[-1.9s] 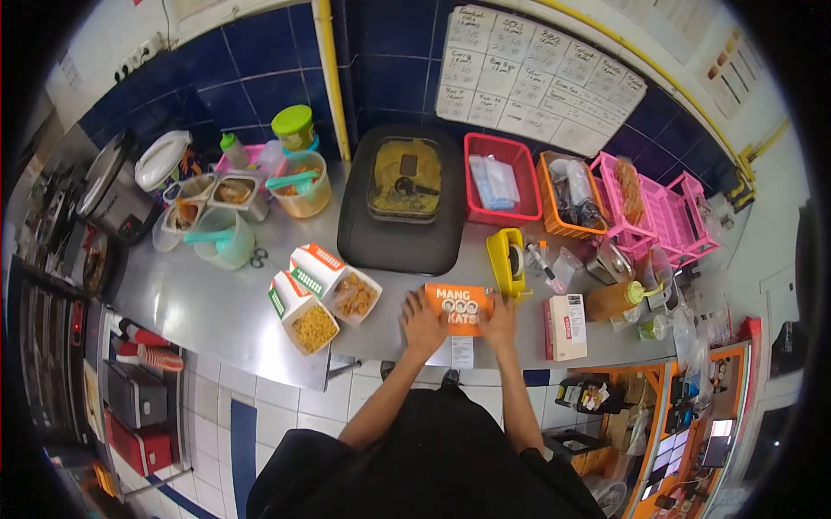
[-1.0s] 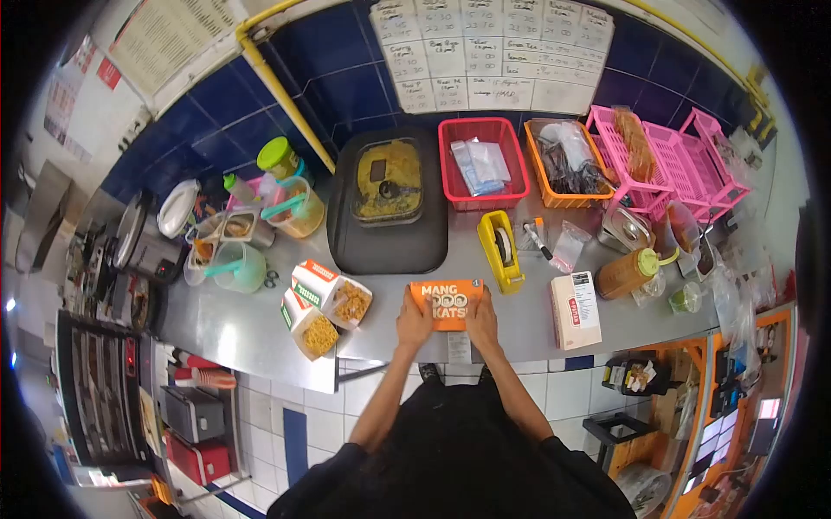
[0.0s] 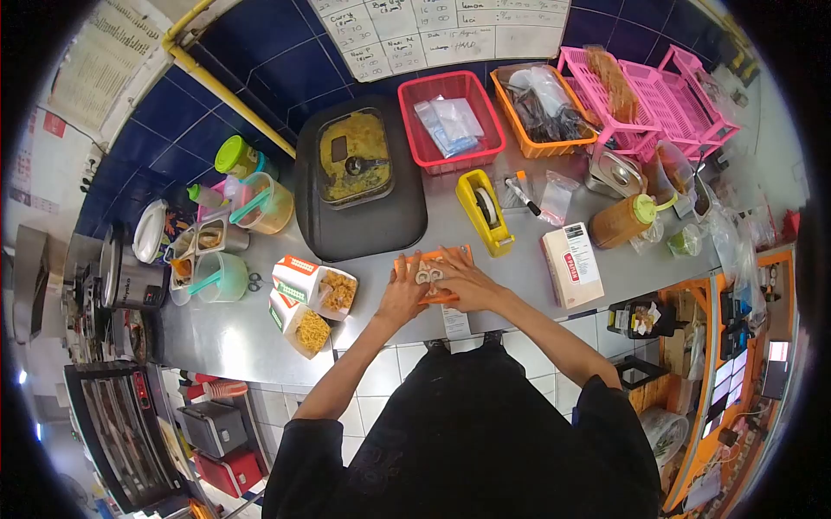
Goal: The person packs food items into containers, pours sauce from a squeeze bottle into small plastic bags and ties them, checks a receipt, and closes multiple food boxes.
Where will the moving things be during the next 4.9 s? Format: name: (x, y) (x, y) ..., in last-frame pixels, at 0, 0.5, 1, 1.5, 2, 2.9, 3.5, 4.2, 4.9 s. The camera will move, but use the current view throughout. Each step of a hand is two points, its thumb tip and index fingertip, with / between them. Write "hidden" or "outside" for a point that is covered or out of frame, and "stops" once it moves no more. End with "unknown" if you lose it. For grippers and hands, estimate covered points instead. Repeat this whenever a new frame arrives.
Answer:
white printed box of fried chicken: (321, 287) (321, 287) (321, 287) (321, 287) (321, 287) (321, 287) (321, 287) (328, 295) (336, 304)
left hand: (424, 306)/(427, 286) (432, 304)/(428, 278) (499, 226)/(500, 231) (507, 248)/(510, 253) (506, 260)/(505, 263) (439, 301)/(437, 298) (437, 308)/(428, 292) (307, 334)/(316, 330) (307, 303)/(302, 295)
right hand: (448, 305)/(440, 290) (453, 303)/(435, 293) (447, 298)/(431, 277) (452, 301)/(438, 270) (449, 305)/(432, 291) (447, 300)/(438, 281) (441, 311)/(442, 296) (359, 309)/(364, 301) (336, 280)/(340, 271)

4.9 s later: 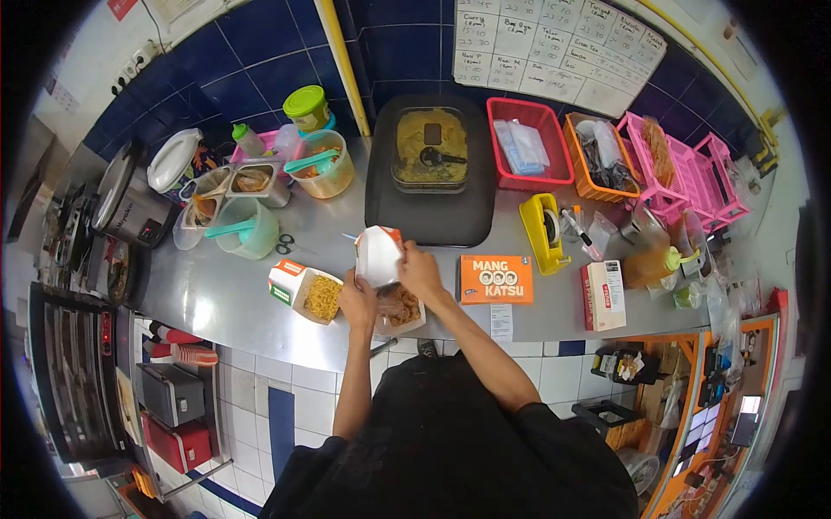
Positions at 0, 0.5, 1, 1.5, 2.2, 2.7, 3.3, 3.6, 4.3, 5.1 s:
white printed box of fried chicken: (388, 285) (392, 302) (395, 306) (399, 311) (403, 302) (404, 299) (545, 330) (610, 344) (634, 318) (628, 320)
left hand: (363, 276)/(357, 268) (379, 303)/(366, 289) (386, 311)/(370, 298) (383, 313)/(373, 303) (390, 308)/(378, 302) (381, 296)/(375, 289) (531, 304)/(526, 291) (617, 336)/(606, 305) (553, 246)/(549, 255) (558, 264)/(553, 270)
right hand: (402, 259)/(407, 251) (424, 306)/(416, 287) (408, 305)/(405, 308) (412, 308)/(401, 317) (414, 308)/(413, 310) (416, 279)/(425, 271) (559, 316)/(565, 305) (619, 330)/(612, 325) (647, 312)/(639, 306) (640, 313)/(631, 308)

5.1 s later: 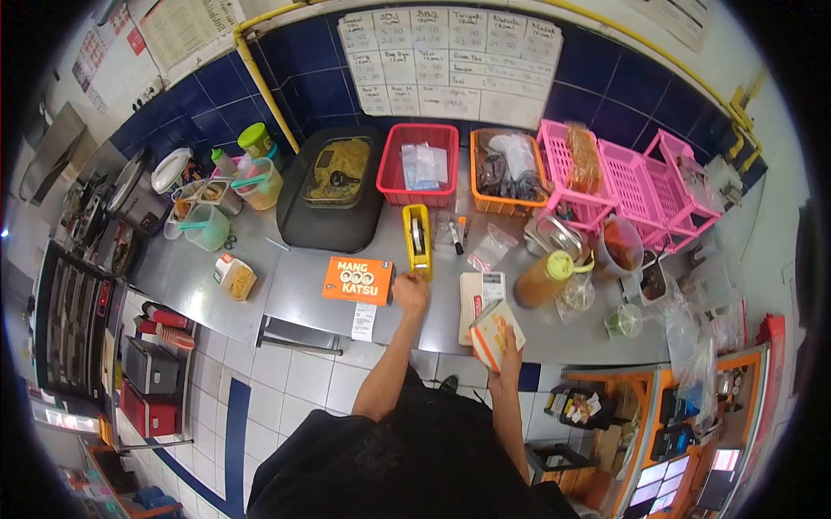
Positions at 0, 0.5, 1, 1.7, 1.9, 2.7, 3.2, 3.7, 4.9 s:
white printed box of fried chicken: (496, 335) (492, 318) (509, 327) (478, 332) (457, 345) (360, 263) stops
white printed box of noodles: (236, 278) (236, 278) (236, 278) (236, 278) (236, 278) (236, 278) (257, 283) (284, 278) (282, 299)
left hand: (419, 270)/(416, 276) (421, 283)/(416, 290) (496, 357)/(495, 355) (469, 355)/(450, 344) (450, 373)/(426, 347) (220, 285)/(216, 288) (243, 292)/(247, 294) (269, 269)/(262, 270) (268, 300)/(258, 299)
right hand: (512, 329)/(508, 323) (513, 316)/(497, 309) (527, 324)/(512, 315) (498, 330)/(483, 319) (477, 341)/(457, 332) (358, 253)/(372, 252) (275, 276)/(279, 267) (270, 264)/(286, 246) (282, 290)/(288, 301)

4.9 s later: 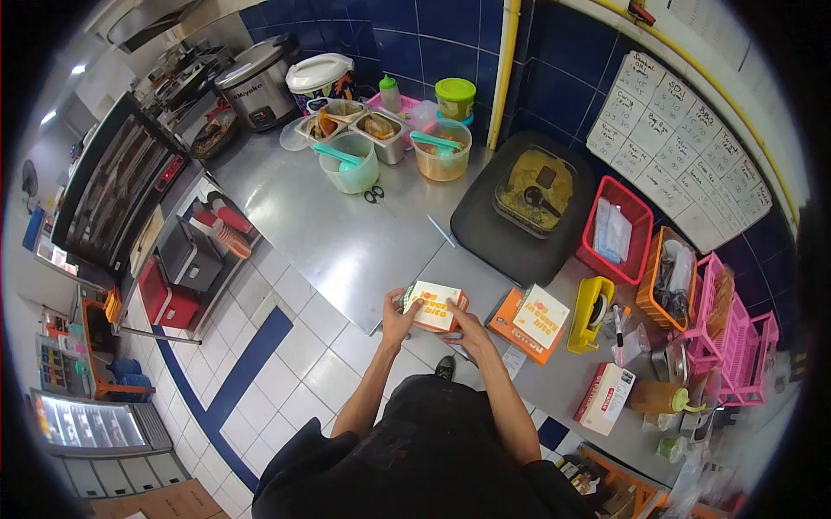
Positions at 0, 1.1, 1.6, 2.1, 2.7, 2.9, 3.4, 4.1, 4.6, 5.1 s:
white printed box of noodles: (435, 306) (439, 306) (441, 305) (443, 299) (441, 298) (444, 296) (447, 293) (439, 297) (533, 365) (617, 446)
left hand: (420, 301)/(402, 290) (421, 298)/(417, 299) (424, 297)/(418, 297) (424, 297)/(433, 297) (425, 301)/(426, 306) (433, 300)/(422, 300) (448, 296)/(424, 275) (427, 288)/(415, 268) (530, 346)/(525, 312) (594, 334)/(586, 325)
right hand: (450, 303)/(445, 313) (452, 307)/(454, 305) (452, 313)/(470, 312) (451, 304)/(449, 305) (454, 303)/(445, 306) (453, 306)/(452, 310) (460, 301)/(471, 299) (451, 289)/(464, 283) (559, 351)/(559, 331) (637, 448)/(633, 441)

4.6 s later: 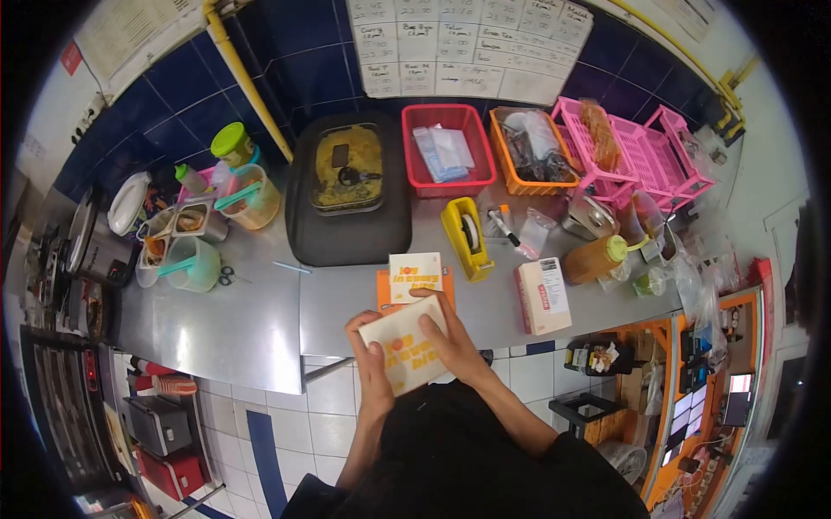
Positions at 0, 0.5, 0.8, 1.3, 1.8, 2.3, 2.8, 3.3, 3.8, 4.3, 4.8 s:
white printed box of noodles: (408, 345) (588, 330) (602, 315) (593, 303) (577, 285) (602, 287) (613, 305) (515, 329) (492, 328) (495, 328) (537, 324)
white paper receipt: (426, 336) (426, 336) (426, 336) (426, 336) (426, 336) (426, 336) (426, 336) (426, 330) (419, 341) (488, 327) (525, 325)
left hand: (377, 340)/(363, 307) (479, 256)/(467, 253) (475, 248)/(474, 254) (486, 271)/(482, 277) (564, 305)/(565, 303) (608, 308)/(596, 301) (615, 330)/(593, 314) (422, 331)/(406, 333) (427, 348)/(400, 350) (495, 329)/(483, 323) (500, 297)/(491, 301)
right hand: (419, 319)/(412, 298) (607, 319)/(599, 314) (621, 303)/(612, 297) (612, 290)/(601, 287) (594, 279)/(576, 276) (612, 280)/(593, 278) (622, 294)/(601, 292) (530, 313)/(521, 310) (506, 315)/(509, 312) (513, 312)/(509, 309) (543, 311)/(551, 297)

